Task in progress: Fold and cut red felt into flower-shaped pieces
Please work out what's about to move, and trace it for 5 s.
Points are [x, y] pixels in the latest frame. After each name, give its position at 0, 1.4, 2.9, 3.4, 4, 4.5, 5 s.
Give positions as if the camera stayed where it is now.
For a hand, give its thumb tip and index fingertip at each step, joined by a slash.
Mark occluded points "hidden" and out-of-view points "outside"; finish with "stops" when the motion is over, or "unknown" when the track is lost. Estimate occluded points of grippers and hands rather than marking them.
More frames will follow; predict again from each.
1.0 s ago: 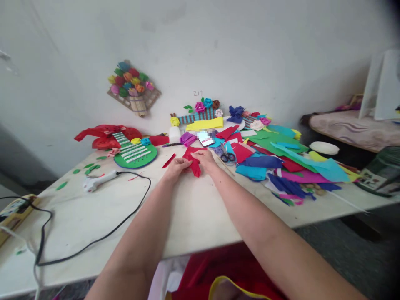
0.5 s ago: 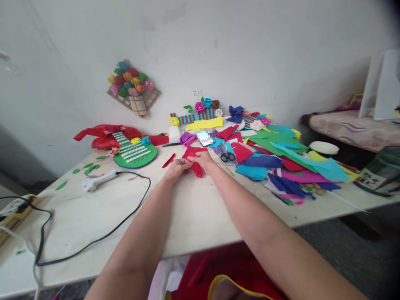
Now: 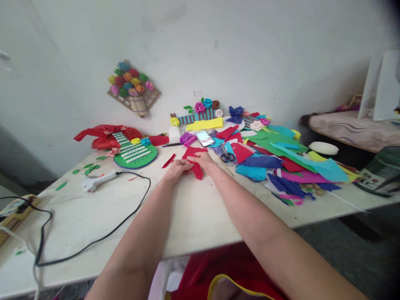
folded red felt piece: [196, 169] [185, 158] [186, 160] [187, 161] stops
left hand: [194, 165]/[190, 168] [185, 155]/[184, 156] [185, 161]/[184, 158] [183, 161]/[183, 158] [179, 158]/[185, 158] [184, 160]/[185, 158] [184, 159]/[184, 157]
right hand: [187, 158]/[193, 161] [189, 156]/[191, 158] [192, 158]/[192, 158] [193, 159]/[190, 156] [196, 159]/[191, 157] [198, 158]/[194, 157] [193, 154]/[195, 158]

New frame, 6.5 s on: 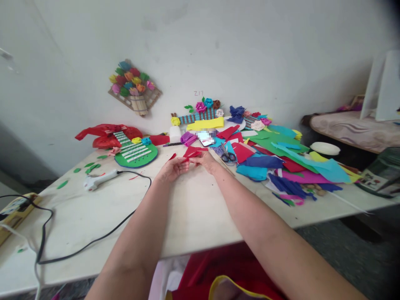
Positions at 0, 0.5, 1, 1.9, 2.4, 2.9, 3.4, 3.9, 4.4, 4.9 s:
folded red felt piece: [193, 157] [193, 162] [192, 162] [194, 162] [193, 162] [192, 162] [190, 163] stops
left hand: [183, 160]/[186, 159] [192, 163]/[189, 163] [191, 162]/[190, 165] [192, 162]/[188, 168] [191, 162]/[189, 167] [192, 161]/[188, 166] [190, 159]/[184, 167] [191, 161]/[189, 163] stops
right hand: [189, 160]/[190, 158] [190, 159]/[192, 158] [192, 155]/[194, 157] [196, 150]/[199, 157] [189, 156]/[195, 160] [193, 151]/[199, 157] [195, 150]/[200, 155] [189, 154]/[195, 159] [188, 156]/[193, 161] [192, 153]/[198, 158]

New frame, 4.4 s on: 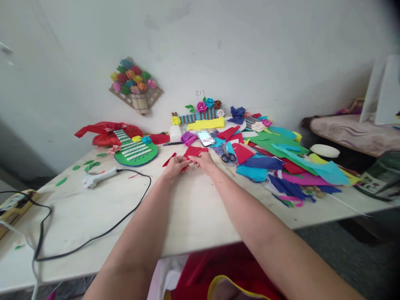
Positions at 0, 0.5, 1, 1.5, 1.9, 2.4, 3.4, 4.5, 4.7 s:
right hand: [188, 156]/[193, 160] [193, 152]/[198, 158] [190, 155]/[195, 160] [189, 155]/[194, 160] [190, 154]/[193, 160] [192, 152]/[195, 158] [201, 146]/[200, 154] [192, 152]/[194, 159] [192, 152]/[194, 158]

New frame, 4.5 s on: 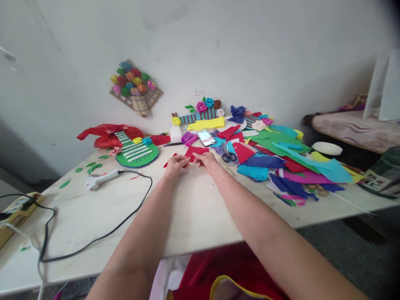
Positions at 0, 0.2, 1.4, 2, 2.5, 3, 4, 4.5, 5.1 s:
folded red felt piece: [190, 161] [190, 161] [171, 159] [171, 159] [172, 159] [172, 159] [172, 159] [172, 159] hidden
left hand: [190, 158]/[188, 161] [190, 158]/[188, 161] [170, 164]/[168, 163] [183, 163]/[188, 158] [189, 168]/[194, 163] [186, 168]/[192, 163] [182, 165]/[187, 162] [183, 163]/[185, 151] [181, 156]/[183, 150]
right hand: [193, 153]/[195, 159] [192, 153]/[194, 159] [204, 151]/[202, 150] [208, 161]/[202, 158] [206, 159]/[202, 160] [206, 155]/[203, 157] [206, 155]/[200, 154] [198, 157]/[197, 157] [204, 145]/[202, 149]

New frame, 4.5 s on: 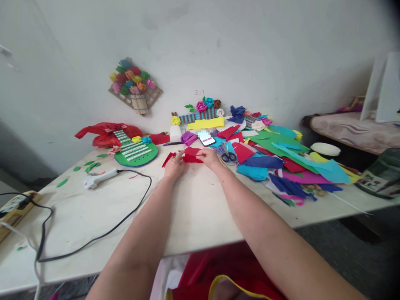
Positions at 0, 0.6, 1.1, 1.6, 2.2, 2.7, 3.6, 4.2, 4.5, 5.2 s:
red felt square: [193, 152] [191, 151] [191, 151] [190, 157] [190, 154] [192, 153] [193, 152] [192, 160] [192, 162] [193, 173]
left hand: [183, 162]/[184, 151] [181, 155]/[183, 149] [185, 156]/[187, 149] [181, 151]/[178, 146] [182, 153]/[180, 152] [181, 156]/[182, 158] [185, 156]/[187, 151] [185, 156]/[185, 155] [183, 153]/[183, 155] [188, 163]/[185, 164]
right hand: [198, 156]/[197, 157] [203, 144]/[202, 148] [201, 144]/[198, 151] [197, 153]/[196, 153] [198, 153]/[198, 152] [202, 150]/[202, 151] [204, 148]/[201, 149] [198, 151]/[200, 153] [197, 154]/[200, 155] [194, 162]/[200, 162]

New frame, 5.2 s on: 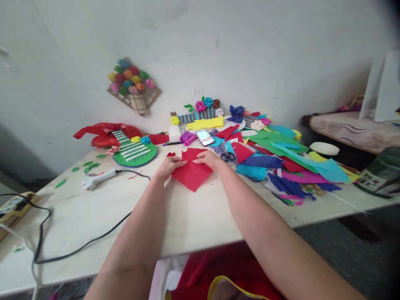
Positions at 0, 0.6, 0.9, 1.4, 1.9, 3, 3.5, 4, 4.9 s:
red felt square: [192, 173] [191, 173] [191, 172] [191, 170] [191, 169] [193, 172] [194, 173] [195, 174] [192, 161]
left hand: [187, 164]/[184, 164] [187, 163]/[185, 163] [186, 163]/[186, 161] [184, 162]/[186, 158] [185, 160]/[185, 159] [187, 161]/[190, 160] [191, 164]/[187, 169] [192, 167]/[190, 167] [186, 155]/[182, 159]
right hand: [193, 162]/[199, 162] [194, 162]/[195, 159] [194, 161]/[195, 158] [196, 160]/[193, 157] [200, 157]/[193, 157] [193, 159]/[197, 162] [192, 161]/[194, 163] [192, 161]/[194, 163] [192, 157]/[193, 152]

